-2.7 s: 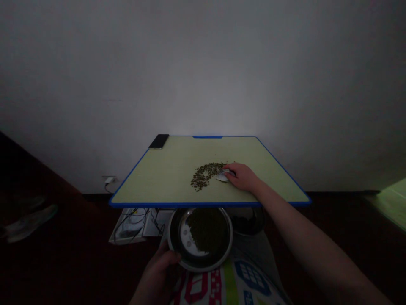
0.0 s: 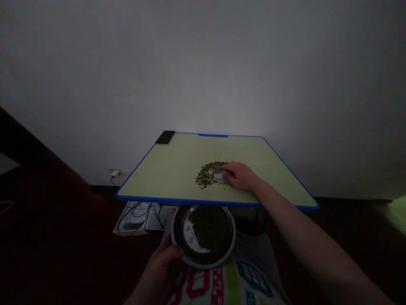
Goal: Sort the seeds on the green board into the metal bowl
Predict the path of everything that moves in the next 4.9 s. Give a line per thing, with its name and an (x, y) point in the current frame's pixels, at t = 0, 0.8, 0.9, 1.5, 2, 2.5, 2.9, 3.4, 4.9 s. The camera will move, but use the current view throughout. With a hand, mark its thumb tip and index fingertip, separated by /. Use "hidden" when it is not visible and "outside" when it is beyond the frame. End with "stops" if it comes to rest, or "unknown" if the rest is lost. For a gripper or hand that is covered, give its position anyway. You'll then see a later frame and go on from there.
small clear plastic scraper: (219, 175) (217, 178) (216, 178) (214, 177) (216, 179) (215, 176) (215, 180) (214, 180) (241, 184)
right hand: (224, 175)/(219, 170) (221, 177)/(217, 173) (221, 177)/(217, 172) (218, 178)/(213, 173) (220, 179)/(215, 175) (220, 177)/(216, 172) (220, 179)/(215, 175) (218, 179)/(213, 175) (244, 183)/(243, 179)

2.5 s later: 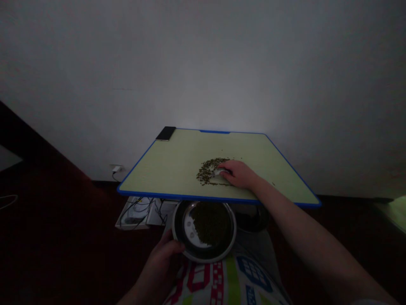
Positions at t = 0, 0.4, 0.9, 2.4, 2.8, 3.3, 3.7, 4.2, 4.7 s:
small clear plastic scraper: (216, 173) (216, 176) (215, 176) (242, 181) (225, 183) (215, 186) (211, 188) (208, 192) (225, 184)
right hand: (222, 173)/(217, 169) (222, 176)/(216, 171) (219, 176)/(214, 172) (245, 179)/(244, 176) (229, 182)/(228, 179) (220, 183)/(218, 181) (216, 186)/(214, 183) (211, 194)/(207, 191) (230, 183)/(226, 179)

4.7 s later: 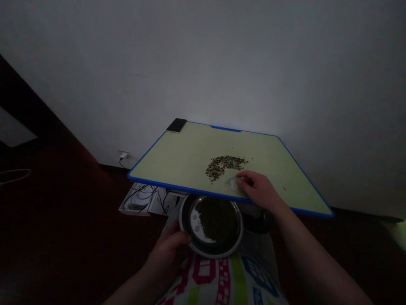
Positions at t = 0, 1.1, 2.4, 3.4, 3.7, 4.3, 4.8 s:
small clear plastic scraper: (233, 182) (229, 179) (226, 177) stops
right hand: (239, 181)/(235, 178) (231, 175)/(229, 172) (231, 176)/(227, 172) (228, 175)/(226, 171) stops

